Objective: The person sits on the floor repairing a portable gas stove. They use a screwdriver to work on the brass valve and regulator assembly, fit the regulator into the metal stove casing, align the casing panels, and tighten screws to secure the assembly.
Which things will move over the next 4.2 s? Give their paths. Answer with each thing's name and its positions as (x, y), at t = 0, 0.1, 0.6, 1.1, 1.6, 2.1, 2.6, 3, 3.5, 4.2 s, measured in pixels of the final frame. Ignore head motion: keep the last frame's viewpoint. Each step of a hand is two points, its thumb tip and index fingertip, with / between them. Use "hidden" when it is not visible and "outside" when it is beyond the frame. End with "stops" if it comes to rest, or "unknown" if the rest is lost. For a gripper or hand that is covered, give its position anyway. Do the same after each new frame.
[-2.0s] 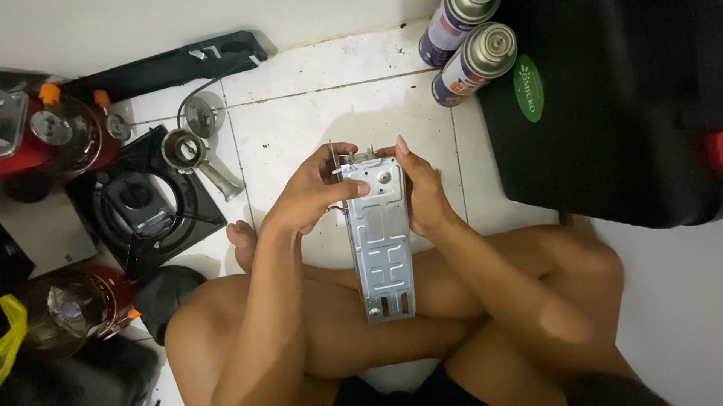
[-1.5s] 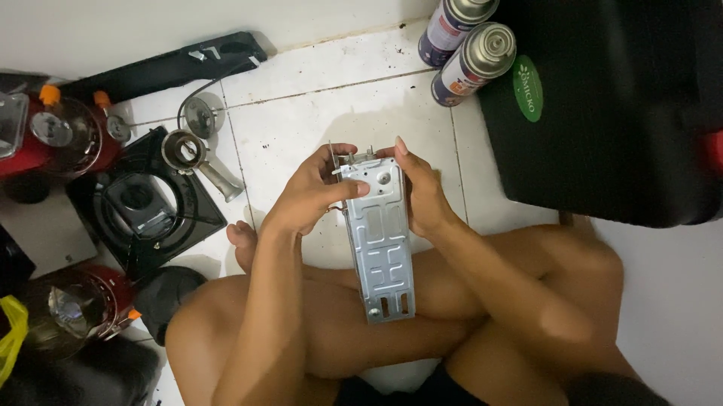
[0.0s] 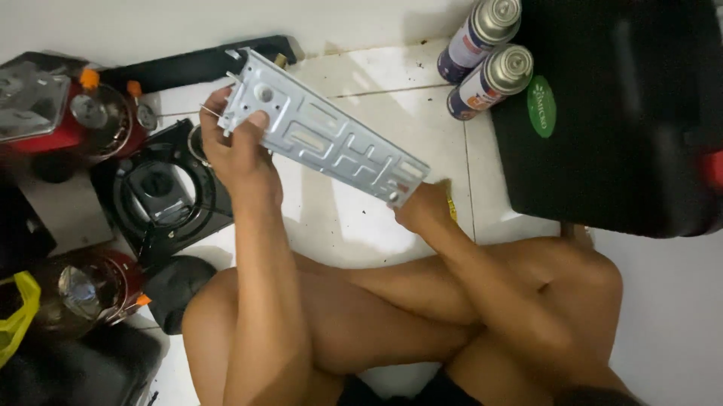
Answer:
silver metal stove plate with regulator valve: (322, 133) (321, 136) (327, 133) (341, 126) (346, 125) (344, 124) (358, 138) (394, 174) (397, 173) (373, 154)
red-handled screwdriver: hidden (386, 204) (254, 237) (208, 224) (200, 222) (241, 209) (476, 199) (454, 150) (456, 156) (484, 142)
small brass screw: hidden hidden hidden hidden hidden (184, 215) (279, 166) (366, 121) (372, 126) hidden
left hand: (260, 115)/(225, 92) (268, 116)/(222, 96) (288, 115)/(237, 101) (296, 103)/(253, 91) (302, 104)/(261, 93) (294, 99)/(249, 87) (304, 112)/(277, 90) (356, 125)/(331, 105) (361, 125)/(336, 107) (315, 104)/(301, 107)
right hand: (413, 215)/(413, 199) (390, 205)/(404, 212) (271, 244)/(278, 245) (222, 226)/(224, 215) (221, 224)/(222, 212) (263, 221)/(272, 215) (516, 212)/(509, 193) (487, 156)/(482, 154) (490, 160)/(482, 158) (518, 150)/(517, 146)

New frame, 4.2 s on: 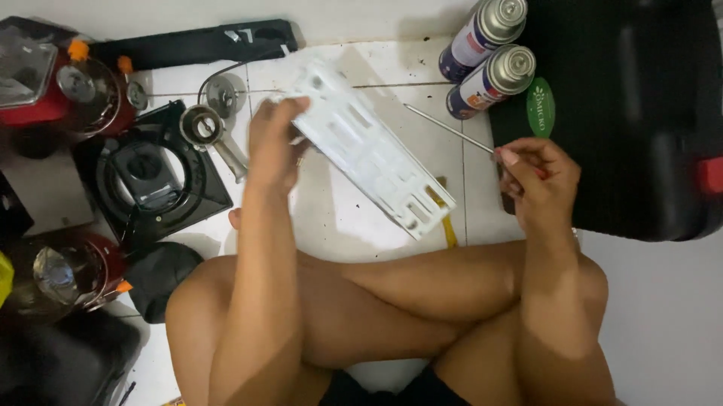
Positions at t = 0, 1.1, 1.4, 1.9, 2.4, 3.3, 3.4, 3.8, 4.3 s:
silver metal stove plate with regulator valve: (367, 150) (292, 99) (301, 107) (390, 214) (394, 218) (385, 212) (386, 213) (320, 169) (282, 172)
red-handled screwdriver: (477, 143) (458, 198) (467, 182) (488, 165) (475, 157) (485, 159) (474, 160) (437, 163) (433, 153)
left hand: (311, 96)/(296, 98) (218, 90)/(183, 60) (239, 94)/(203, 62) (380, 149)/(362, 128) (383, 154)/(367, 134) (374, 150)/(355, 127) (376, 150)/(358, 128) (286, 119)/(259, 99) (217, 137)/(206, 99)
right hand: (509, 153)/(509, 149) (448, 184)/(457, 187) (479, 168)/(482, 166) (553, 146)/(525, 156) (533, 145)/(507, 149) (554, 149)/(517, 151) (537, 149)/(504, 151) (473, 140)/(463, 155) (455, 139)/(447, 153)

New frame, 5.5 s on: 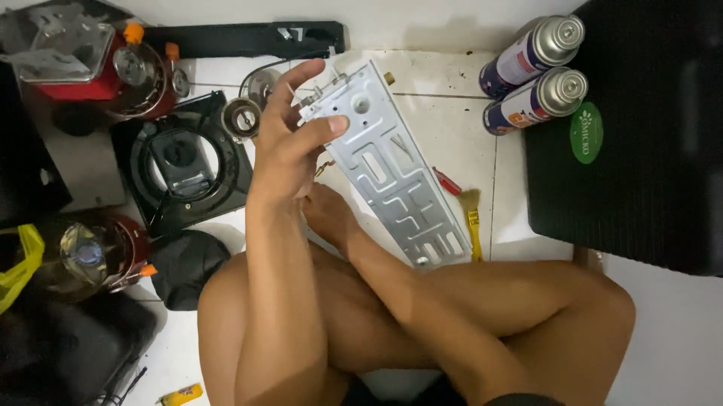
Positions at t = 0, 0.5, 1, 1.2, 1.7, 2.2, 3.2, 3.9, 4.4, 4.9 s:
silver metal stove plate with regulator valve: (392, 169) (399, 173) (409, 193) (409, 188) (408, 185) (406, 171) (448, 203) stops
left hand: (333, 130)/(320, 67) (356, 128)/(342, 77) (374, 140)/(366, 90) (370, 137)/(363, 89) (370, 139)/(360, 91) (369, 128)/(354, 83) (443, 171)/(424, 110) (447, 174)/(425, 122) stops
right hand: (302, 197)/(301, 205) (362, 290)/(350, 281) (348, 316)/(341, 309) (343, 329)/(338, 316) (349, 333)/(342, 328) (352, 316)/(343, 310) (468, 184)/(470, 177) (465, 181)/(468, 181) (469, 175)/(473, 177) (469, 175)/(471, 171)

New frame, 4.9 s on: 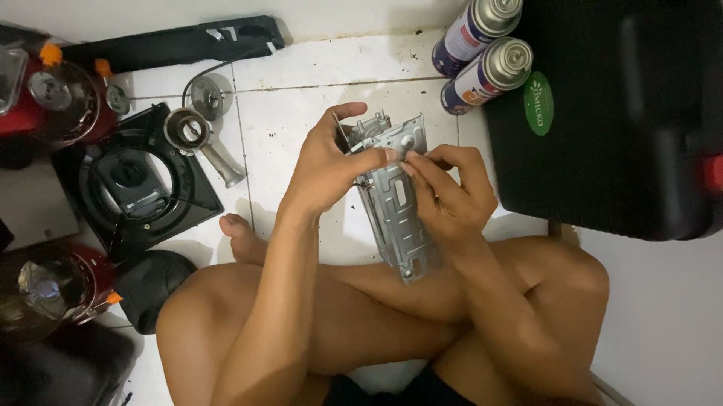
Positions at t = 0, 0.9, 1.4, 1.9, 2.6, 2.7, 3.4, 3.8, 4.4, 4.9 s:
right hand: (409, 158)/(408, 154) (413, 156)/(410, 155) (420, 154)/(409, 154) (411, 154)/(414, 153) (411, 152)/(411, 152) (410, 152)/(410, 152) (411, 155)/(411, 155) (413, 152)/(416, 162) (408, 153)/(403, 156) (424, 153)/(441, 140)

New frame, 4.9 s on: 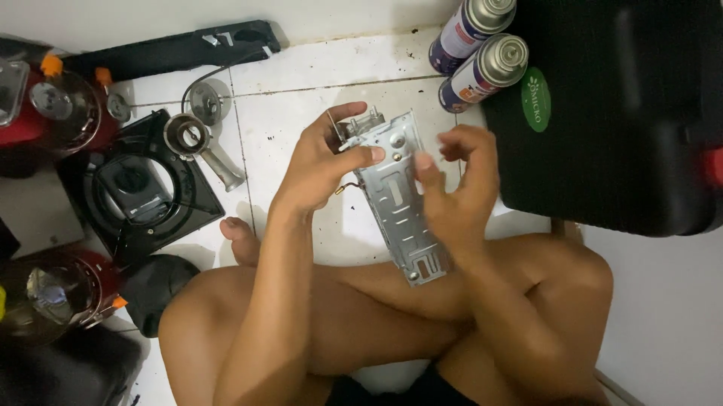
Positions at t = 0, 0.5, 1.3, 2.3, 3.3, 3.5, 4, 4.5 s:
silver metal stove plate with regulator valve: (399, 197) (401, 200) (399, 195) (346, 136) (360, 143) (356, 143) stops
red-handled screwdriver: hidden hidden (415, 172) (455, 146) (435, 175) (439, 178) (444, 178) (449, 169)
small brass screw: (396, 158) (398, 162) (392, 157) (332, 105) (352, 115) (358, 119) stops
left hand: (382, 157)/(365, 111) (381, 161)/(369, 108) (378, 155)/(365, 96) (308, 112)/(273, 66) (330, 122)/(297, 73) (334, 123)/(298, 73) (345, 127)/(302, 70) (343, 128)/(300, 71)
right hand: (420, 152)/(437, 140) (410, 166)/(403, 138) (451, 142)/(435, 131) (471, 188)/(481, 168) (453, 201)/(456, 169) (456, 200)/(460, 171) (461, 205)/(479, 191) (468, 194)/(495, 183)

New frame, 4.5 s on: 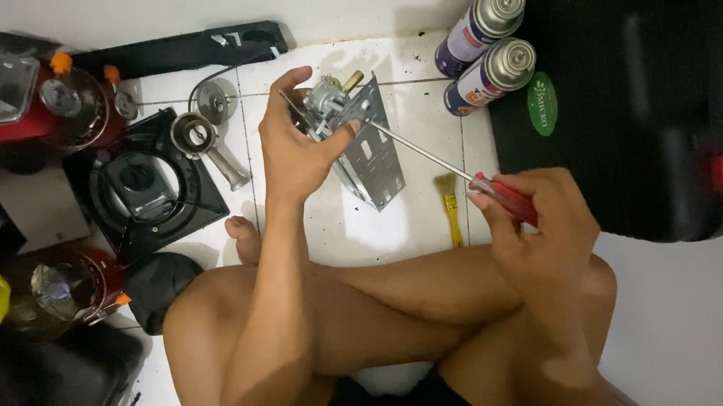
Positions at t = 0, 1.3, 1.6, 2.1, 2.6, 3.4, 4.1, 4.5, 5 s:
silver metal stove plate with regulator valve: (363, 140) (364, 141) (365, 142) (332, 106) (326, 100) (326, 102) (318, 97) (305, 84) (324, 96)
red-handled screwdriver: (455, 170) (451, 176) (452, 176) (347, 241) (186, 231) (187, 224) (408, 199) (398, 214) (398, 214)
small brass screw: (367, 121) (370, 120) (369, 121) (293, 73) (284, 68) (288, 70) (270, 67) (250, 61) (272, 64)
left hand: (351, 129)/(310, 73) (352, 128)/(313, 74) (351, 130)/(310, 72) (265, 93)/(232, 57) (253, 90)/(226, 59) (258, 90)/(231, 59) (244, 88)/(217, 63) (227, 87)/(197, 64) (244, 84)/(221, 58)
right hand: (474, 195)/(501, 184) (469, 204)/(490, 186) (489, 185)/(492, 175) (377, 258)/(369, 247) (240, 243)/(228, 227) (240, 234)/(225, 222) (432, 208)/(432, 203) (395, 192)/(398, 182) (355, 190)/(353, 191)

